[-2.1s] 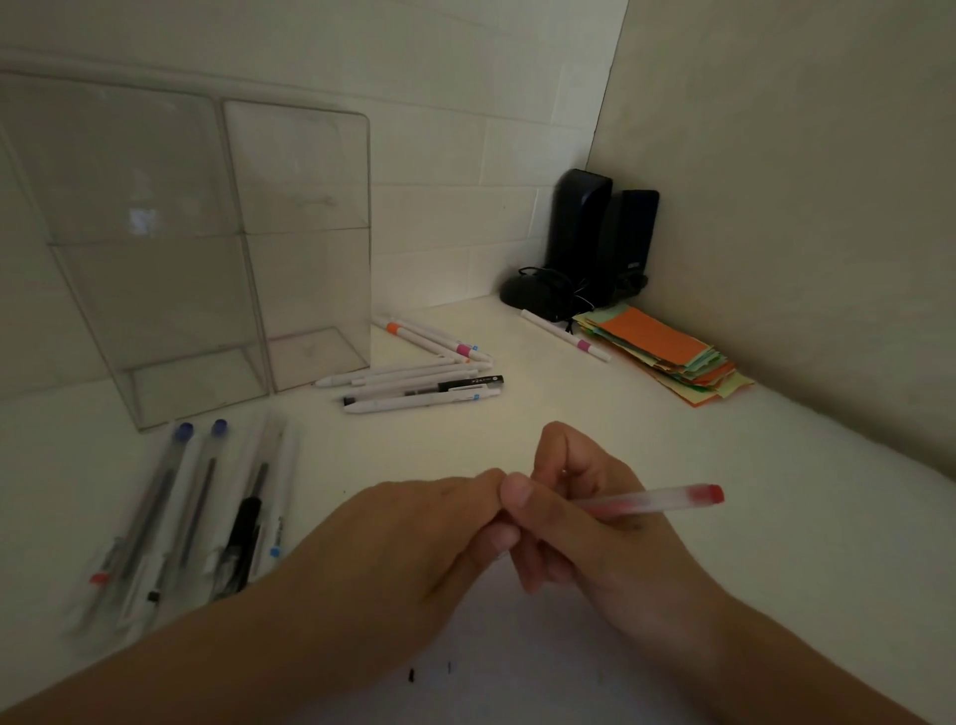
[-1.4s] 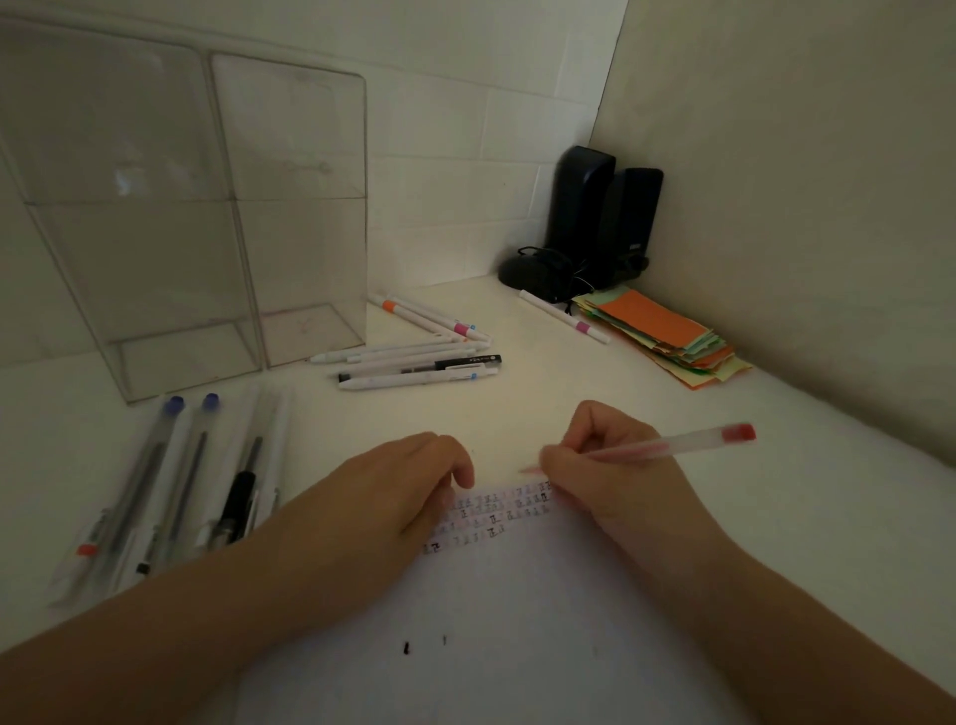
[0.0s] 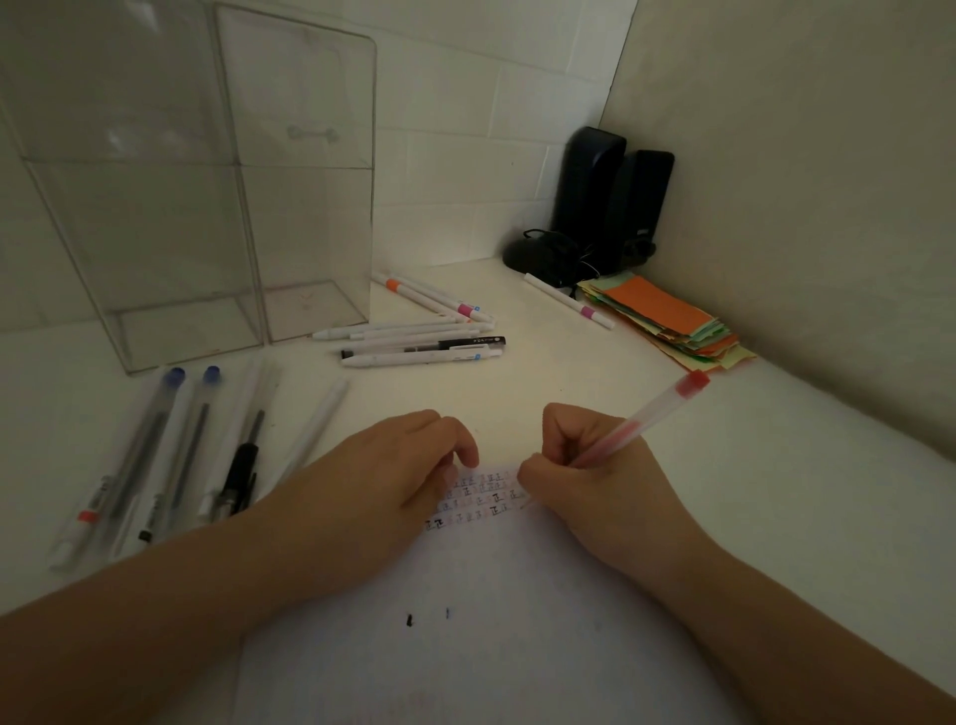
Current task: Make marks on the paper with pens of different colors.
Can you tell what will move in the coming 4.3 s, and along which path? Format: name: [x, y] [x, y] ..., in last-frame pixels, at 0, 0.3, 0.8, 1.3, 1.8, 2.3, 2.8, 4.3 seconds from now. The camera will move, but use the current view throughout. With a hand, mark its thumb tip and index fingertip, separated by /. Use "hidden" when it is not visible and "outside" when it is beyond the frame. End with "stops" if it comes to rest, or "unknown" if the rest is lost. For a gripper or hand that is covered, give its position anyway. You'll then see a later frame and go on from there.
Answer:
translucent red gel pen: [615, 439] [635, 436] [638, 431] [629, 423] [628, 423] [625, 428] [651, 427] [353, 376]
left hand: [463, 454]/[490, 464] [465, 450]/[524, 415] [464, 445]/[503, 409] [459, 450]/[502, 427] [457, 453]/[503, 428] [458, 454]/[505, 429] [476, 457]/[515, 430] [420, 425]/[401, 424]
right hand: [522, 459]/[564, 473] [513, 429]/[554, 448] [543, 394]/[559, 441] [529, 453]/[571, 466] [528, 454]/[574, 469] [521, 458]/[570, 473] [537, 413]/[573, 431] [533, 393]/[513, 387]

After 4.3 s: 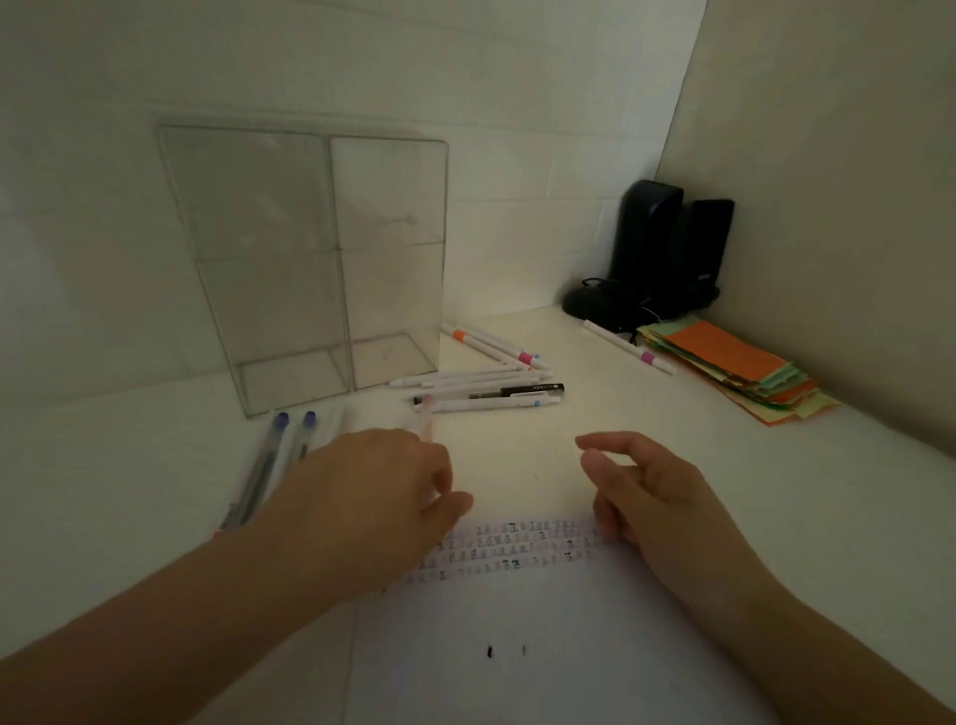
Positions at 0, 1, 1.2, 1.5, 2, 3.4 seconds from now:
translucent red gel pen: [423, 423] [356, 422] [343, 422] stops
white click pen with blue band: [490, 404] [490, 404] [490, 404] [502, 420] [565, 502] [670, 480]
left hand: [482, 471]/[465, 468] [423, 457]/[417, 471] [476, 420]/[490, 404] [490, 405]/[497, 395] [573, 508]/[589, 500] [529, 517]/[546, 501]
right hand: [587, 443]/[568, 436] [558, 447]/[544, 470] [576, 447]/[557, 467] [579, 447]/[568, 467] [603, 437]/[588, 374] [572, 500]/[610, 516]

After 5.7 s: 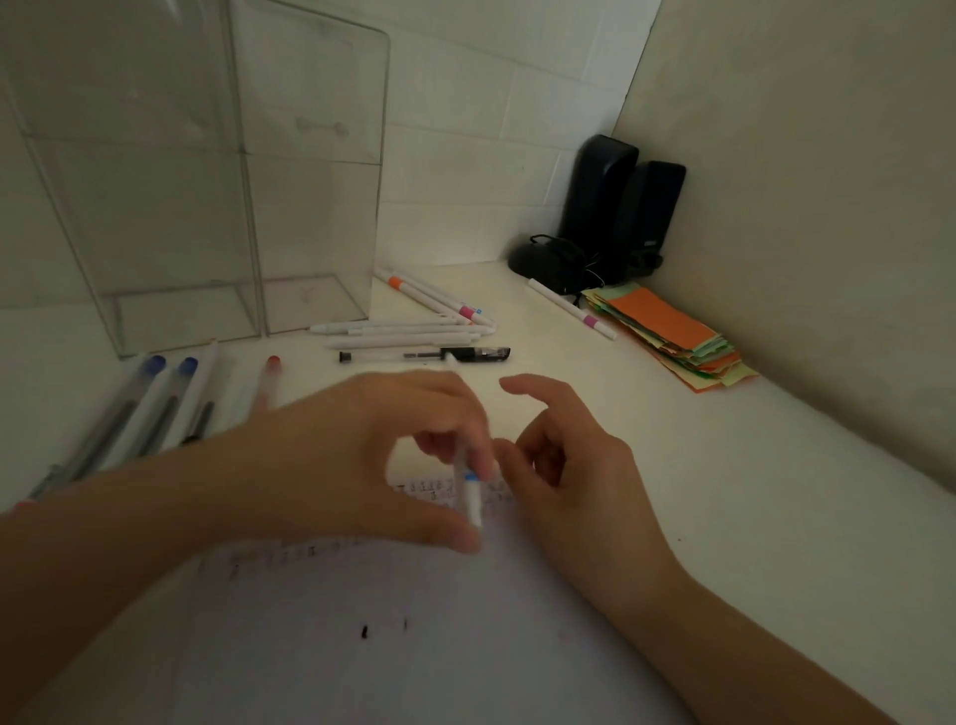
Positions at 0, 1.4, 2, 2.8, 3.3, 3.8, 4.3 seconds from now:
white click pen with blue band: [469, 486] hidden [273, 418] stops
clear gel pen with black grip: [424, 356] [491, 409] [569, 448] [624, 446] [621, 437] [617, 438] [635, 449]
pen cap with black clip: [484, 354] [552, 388] [452, 453] [427, 447] [426, 456] [426, 455] [429, 427]
left hand: [500, 574]/[513, 502] [492, 400]/[498, 376] [491, 474]/[491, 471] [449, 451]/[474, 457] [449, 464]/[476, 466] [449, 462]/[475, 466] [439, 429]/[505, 406]
right hand: [491, 451]/[492, 398] [508, 433]/[499, 364] [478, 425]/[495, 463] [505, 458]/[537, 474] [512, 461]/[548, 483] [509, 464]/[546, 486] [527, 441]/[547, 446]

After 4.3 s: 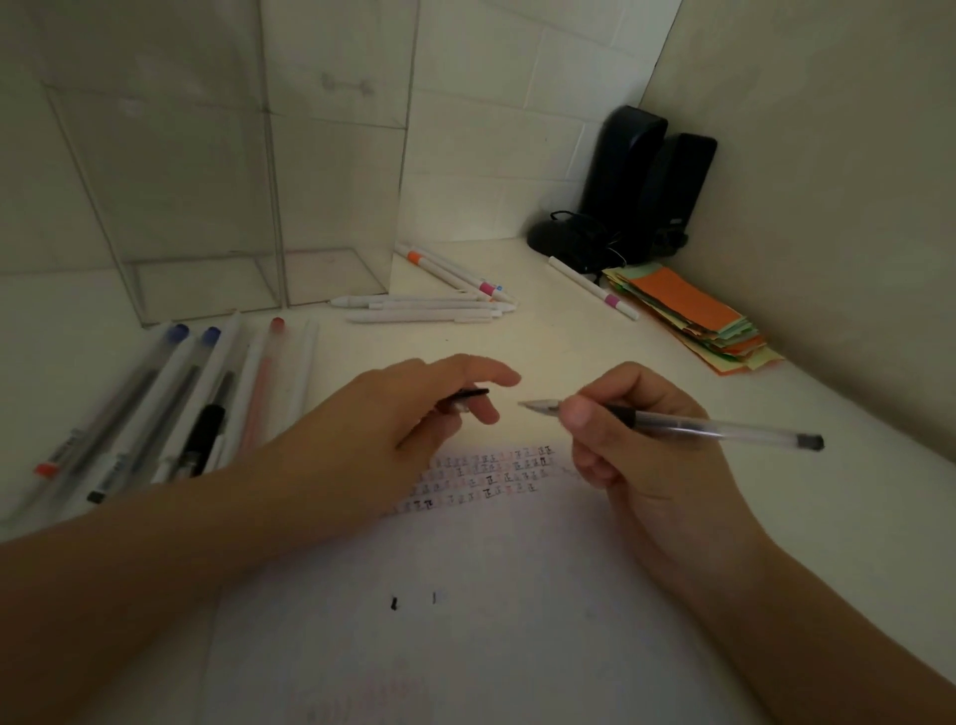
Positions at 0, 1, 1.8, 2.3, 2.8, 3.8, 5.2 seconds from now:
clear gel pen with black grip: [675, 425] [618, 446] [348, 406] [332, 359] stops
pen cap with black clip: [463, 398] [479, 431] [345, 494] [331, 506] stops
white click pen with red band: [424, 317] [424, 317] [424, 317] [443, 310] [481, 333] [582, 425] [652, 411]
left hand: [467, 402]/[536, 379] [493, 441]/[498, 436] [405, 413]/[380, 427] [429, 326]/[431, 304] [475, 326]/[469, 331] [565, 419]/[561, 429] [484, 477]/[500, 466]
right hand: [562, 415]/[582, 420] [545, 425]/[558, 445] [550, 392]/[541, 398] [549, 391]/[539, 398] [561, 372]/[551, 366] [556, 399]/[577, 429] [540, 446]/[583, 461]

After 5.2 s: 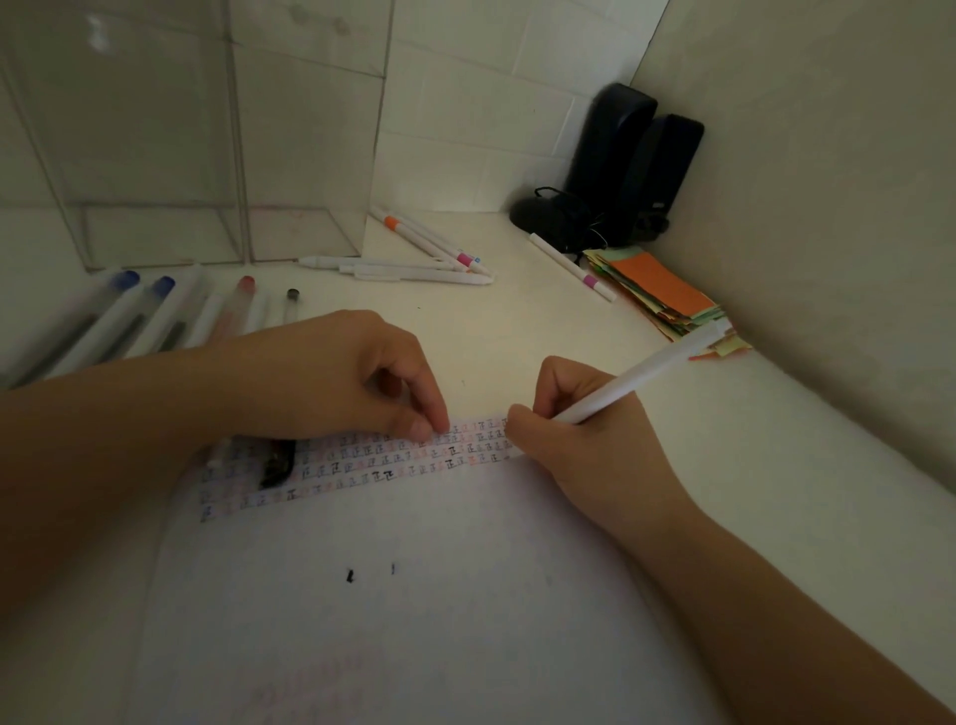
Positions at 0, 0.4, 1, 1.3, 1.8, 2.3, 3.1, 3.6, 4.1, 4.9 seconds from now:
white click pen with red band: [620, 386] [618, 388] [660, 386] [641, 397] [531, 413] [286, 403] [356, 316] stops
white click pen with blue band: [418, 275] [418, 275] [418, 275] [418, 275] [418, 275] [418, 275] [424, 283] [504, 430] [533, 424] [665, 369]
left hand: [446, 442]/[464, 433] [445, 444]/[463, 436] [445, 443]/[464, 434] [497, 376]/[490, 381] [559, 538]/[572, 510] [425, 391]/[369, 403] [415, 279]/[402, 261] [559, 389]/[570, 403] [530, 535]/[587, 430] [452, 411]/[484, 411]
right hand: [507, 417]/[548, 432] [501, 417]/[543, 434] [525, 378]/[565, 411] [549, 355]/[557, 346] [526, 376]/[517, 334] [536, 374]/[515, 357] [537, 369]/[516, 352] [523, 384]/[506, 343] [516, 386]/[514, 374] [540, 359]/[540, 384]

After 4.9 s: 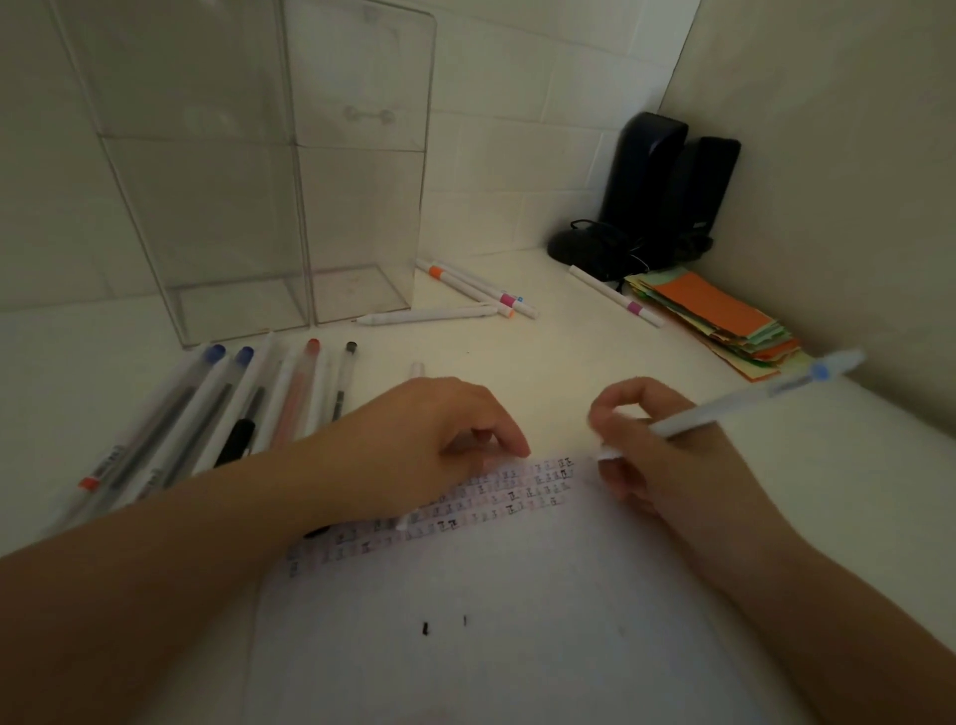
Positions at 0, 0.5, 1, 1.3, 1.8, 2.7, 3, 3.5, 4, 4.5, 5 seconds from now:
white click pen with blue band: [724, 407] [689, 423] [690, 425] [685, 425] [721, 453] [481, 428] [353, 488] [383, 463] [383, 463] hidden hidden
white click pen with blue band: [430, 314] [430, 314] [430, 314] [430, 314] [430, 314] [430, 314] [430, 314] [471, 308] [545, 301] [642, 429] [652, 428]
left hand: [509, 457]/[540, 455] [507, 461]/[538, 470] [507, 461]/[539, 468] [508, 464]/[540, 470] [569, 436]/[592, 417] [567, 490]/[524, 449] [509, 401]/[448, 457] [449, 327]/[461, 301] [541, 302]/[575, 278] [545, 442]/[559, 434] [539, 482]/[567, 470]
right hand: [592, 401]/[594, 427] [565, 452]/[615, 468] [567, 455]/[616, 474] [563, 457]/[611, 475] [614, 378]/[606, 416] [577, 422]/[557, 384] [567, 425]/[545, 415] [572, 421]/[553, 409] [597, 383]/[575, 383] [699, 344]/[672, 382] [694, 355]/[670, 422]

